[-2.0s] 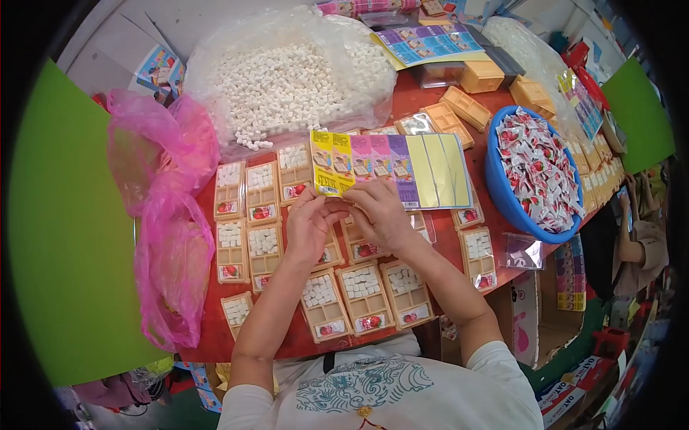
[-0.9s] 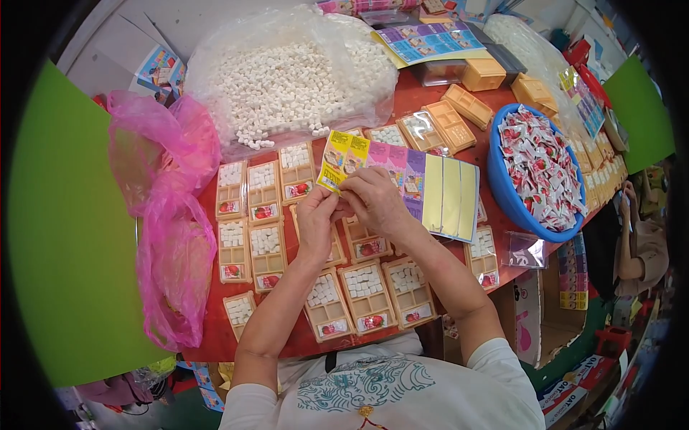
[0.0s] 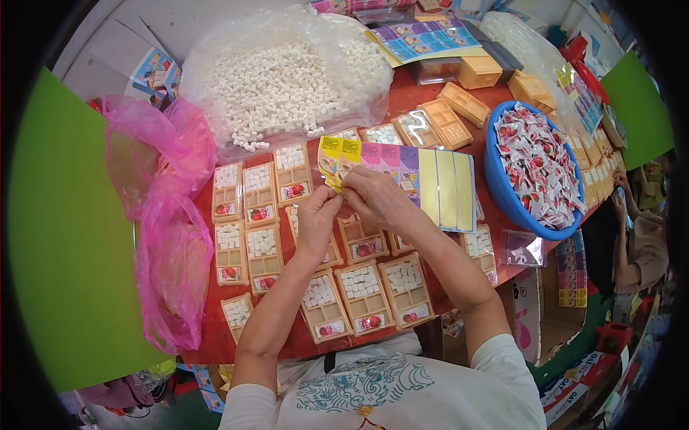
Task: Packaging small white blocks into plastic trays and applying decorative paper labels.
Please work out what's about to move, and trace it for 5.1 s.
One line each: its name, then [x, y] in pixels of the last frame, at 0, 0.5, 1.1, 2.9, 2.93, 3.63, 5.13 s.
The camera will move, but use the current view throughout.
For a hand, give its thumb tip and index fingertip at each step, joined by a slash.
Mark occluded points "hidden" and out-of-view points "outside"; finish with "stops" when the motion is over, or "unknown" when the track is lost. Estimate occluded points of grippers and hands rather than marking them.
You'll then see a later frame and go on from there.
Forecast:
sheet of colorful sticker labels: [398, 183] [398, 181] [397, 183] [403, 181] [404, 182] [404, 181] [347, 260]
purple label strip: [409, 184] [409, 182] [408, 182] [415, 181] [415, 182] [414, 180] [352, 279]
left hand: [339, 195]/[347, 196] [335, 193]/[346, 193] [336, 194]/[347, 191] [343, 207]/[348, 215] [343, 207]/[348, 216] [342, 205]/[352, 199] [298, 306]/[308, 296]
right hand: [345, 192]/[348, 188] [348, 191]/[346, 185] [349, 187]/[348, 185] [350, 199]/[354, 195] [351, 200]/[354, 196] [359, 189]/[353, 184] [406, 195]/[399, 180]

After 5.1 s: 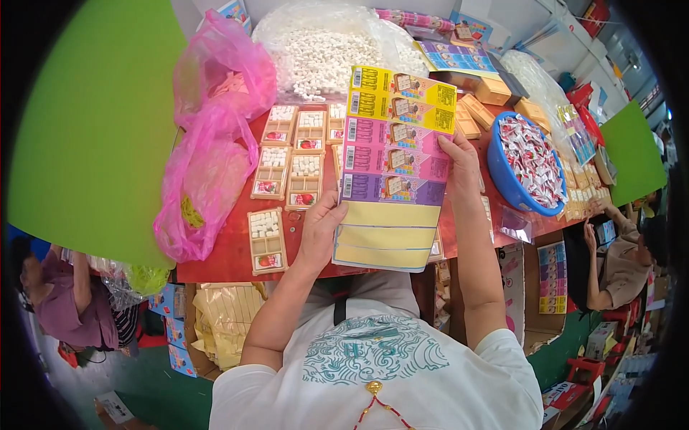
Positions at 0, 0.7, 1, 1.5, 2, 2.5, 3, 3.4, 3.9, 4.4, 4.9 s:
sheet of colorful sticker labels: [394, 172] [390, 188] [381, 202] [382, 208] [381, 210] [381, 216] [382, 216] [386, 196] [418, 140] [434, 154] [454, 170]
purple label strip: [394, 189] [393, 194] [384, 199] [367, 205] [369, 204] [373, 204] [374, 204] [400, 186] [507, 139] [575, 210] [546, 208]
left hand: [343, 206]/[354, 199] [345, 201]/[352, 202] [359, 204]/[368, 205] [366, 211]/[373, 213] [367, 212]/[370, 216] [369, 209]/[369, 217] [371, 209]/[368, 218] [369, 200]/[372, 207] [388, 156]/[390, 151] [425, 161]/[421, 150] [453, 181]/[439, 160]
right hand: [441, 136]/[437, 126] [448, 144]/[447, 134] [396, 193]/[398, 184] [377, 213]/[376, 204] [379, 207]/[378, 201] [379, 203]/[379, 198] [381, 203]/[380, 200] [408, 176]/[404, 175] [531, 143]/[527, 138] [583, 220]/[584, 211] [558, 217]/[555, 211]

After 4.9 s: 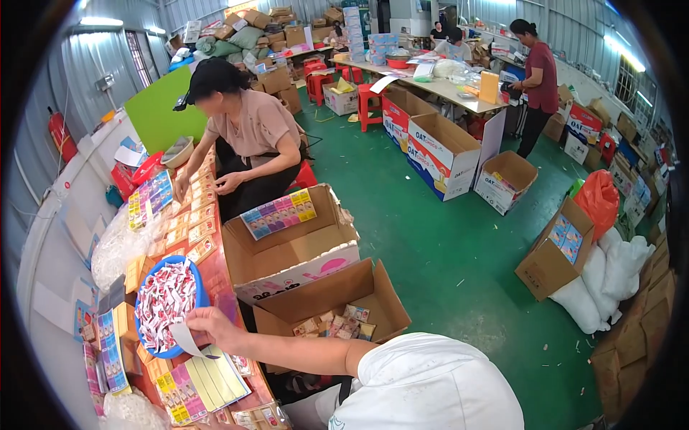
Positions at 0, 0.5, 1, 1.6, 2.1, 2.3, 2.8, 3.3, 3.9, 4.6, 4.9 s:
purple label strip: [185, 338] [205, 394] outside outside outside outside outside outside outside stops
left hand: [206, 410]/[197, 411] [238, 413]/[207, 408] outside outside outside outside outside outside unknown
right hand: [188, 319]/[185, 323] [201, 381]/[196, 381] outside outside outside outside outside outside stops

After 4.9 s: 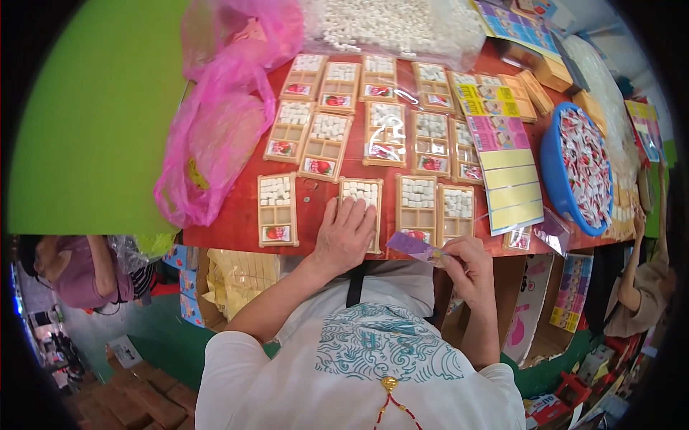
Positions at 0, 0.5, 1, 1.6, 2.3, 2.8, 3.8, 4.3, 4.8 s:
purple label strip: [433, 254] [413, 230] [382, 216] [349, 226] [347, 229] [346, 229] [350, 232] [351, 227] [351, 236]
tan plastic tray of white blocks: [360, 215] [334, 233] [315, 239] [316, 234] [312, 239] [317, 235] [324, 236] [323, 233] [323, 239]
left hand: [370, 234]/[371, 207] [368, 269]/[363, 233] [353, 271]/[350, 242] [352, 270]/[354, 247] [347, 265]/[350, 249] [345, 264]/[350, 251] [339, 262]/[347, 249] [338, 260]/[348, 243] [346, 277]/[349, 257]
right hand: [444, 260]/[445, 254] [425, 233]/[422, 236] [393, 213]/[393, 220] [358, 222]/[360, 226] [357, 226]/[362, 229] [356, 229]/[362, 232] [377, 240]/[376, 223] [367, 245]/[356, 228] [357, 202]/[357, 191]

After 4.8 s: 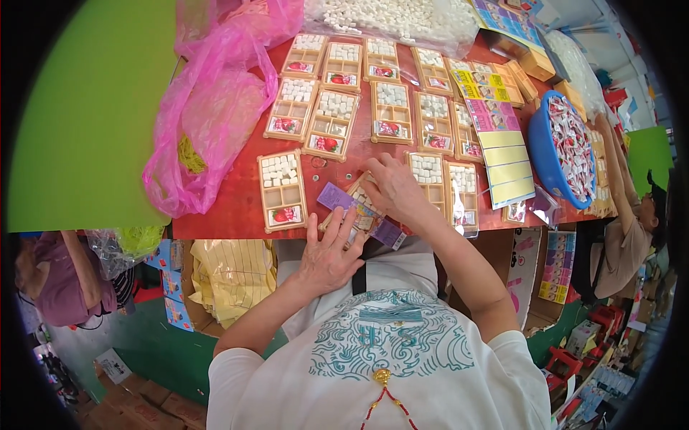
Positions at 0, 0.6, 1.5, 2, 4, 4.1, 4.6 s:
purple label strip: [362, 215] [357, 225] [360, 219] [370, 216] [368, 271] [368, 300] [366, 304]
tan plastic tray of white blocks: [358, 211] [357, 218] [360, 210] [369, 209] [334, 254] [336, 285] [344, 292]
left hand: [357, 258]/[361, 237] [349, 245]/[352, 238] [347, 238]/[349, 236] [353, 249]/[364, 234] [317, 261]/[336, 243] [316, 269]/[339, 267] [339, 282]/[347, 278]
right hand: [367, 180]/[366, 169] [365, 185]/[365, 175] [381, 213]/[360, 203] [381, 218]/[371, 193] [380, 255]/[382, 251] [376, 279]/[379, 272] [369, 294]/[372, 285]

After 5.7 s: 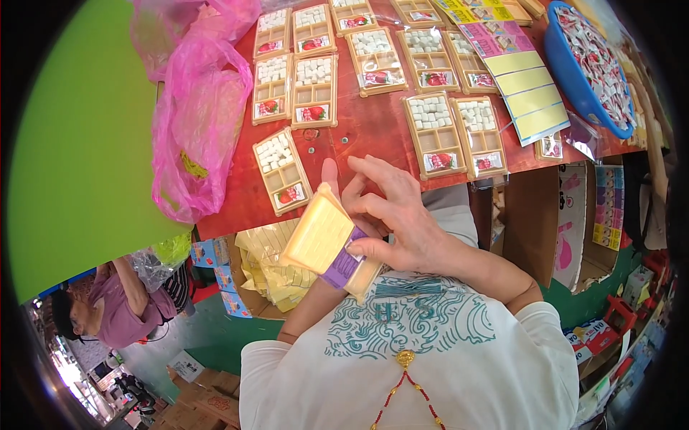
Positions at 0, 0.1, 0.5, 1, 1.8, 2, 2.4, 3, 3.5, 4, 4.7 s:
purple label strip: [347, 260] [348, 255] [348, 235] [360, 202] [377, 214] [409, 234] [514, 205] hidden hidden hidden hidden
tan plastic tray of white blocks: [337, 245] [339, 240] [343, 220] [354, 193] [375, 201] [405, 220] [519, 205] hidden hidden hidden hidden
left hand: [325, 195]/[330, 163] [341, 201]/[333, 162] [310, 208]/[343, 175] [347, 209]/[346, 178] [375, 212]/[375, 186] [391, 220]/[399, 198] [424, 229]/[433, 209] [276, 204]/[261, 187] [292, 186]/[268, 168] [273, 198]/[246, 184] [457, 152]/[469, 133]
right hand: [353, 250]/[355, 208] [355, 248]/[358, 214] [359, 225]/[370, 210] [365, 210]/[367, 184] [391, 213]/[390, 202] [420, 229]/[416, 211] [524, 213]/[521, 208] [553, 191]/[563, 179] [314, 178]/[304, 159] [420, 117]/[418, 87] [501, 111]/[512, 87]

